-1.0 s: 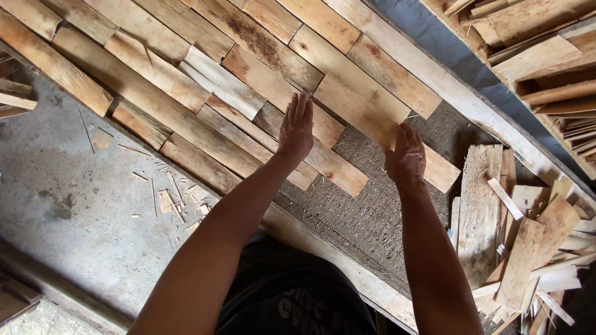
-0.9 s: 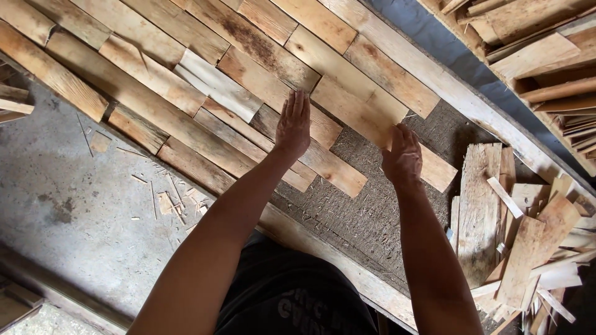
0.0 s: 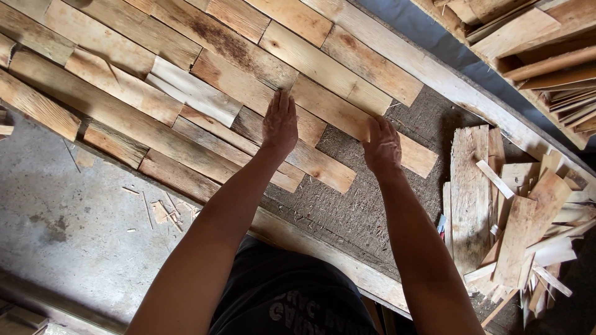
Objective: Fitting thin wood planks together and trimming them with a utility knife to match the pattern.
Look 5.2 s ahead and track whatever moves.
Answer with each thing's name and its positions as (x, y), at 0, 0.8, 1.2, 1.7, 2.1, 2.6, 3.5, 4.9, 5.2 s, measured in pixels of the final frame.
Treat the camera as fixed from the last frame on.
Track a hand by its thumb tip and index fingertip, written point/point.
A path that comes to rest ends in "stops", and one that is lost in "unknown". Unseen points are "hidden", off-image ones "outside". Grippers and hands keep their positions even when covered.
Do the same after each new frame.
left hand: (294, 114)/(289, 94) (293, 117)/(290, 95) (292, 118)/(288, 94) (295, 120)/(288, 96) (295, 118)/(288, 95) (294, 118)/(288, 95) (295, 121)/(284, 98) (290, 127)/(263, 105) (281, 135)/(254, 114)
right hand: (360, 144)/(371, 117) (360, 146)/(371, 120) (359, 147)/(374, 121) (361, 146)/(375, 125) (362, 145)/(377, 124) (362, 146)/(377, 124) (360, 138)/(366, 126) (327, 137)/(335, 126) (322, 171)/(327, 149)

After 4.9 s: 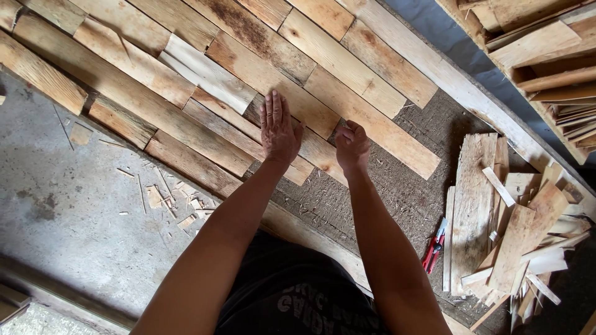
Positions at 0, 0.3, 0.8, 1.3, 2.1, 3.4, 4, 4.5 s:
left hand: (304, 119)/(279, 95) (295, 127)/(269, 103) (293, 131)/(264, 108) (293, 132)/(265, 108) (225, 137)/(204, 121) (241, 137)/(221, 118) (245, 140)/(230, 119) (247, 140)/(226, 119)
right hand: (339, 133)/(347, 123) (331, 166)/(339, 145) (328, 172)/(339, 149) (329, 173)/(338, 151) (298, 186)/(309, 170) (310, 168)/(313, 165) (312, 167)/(311, 165) (303, 173)/(311, 169)

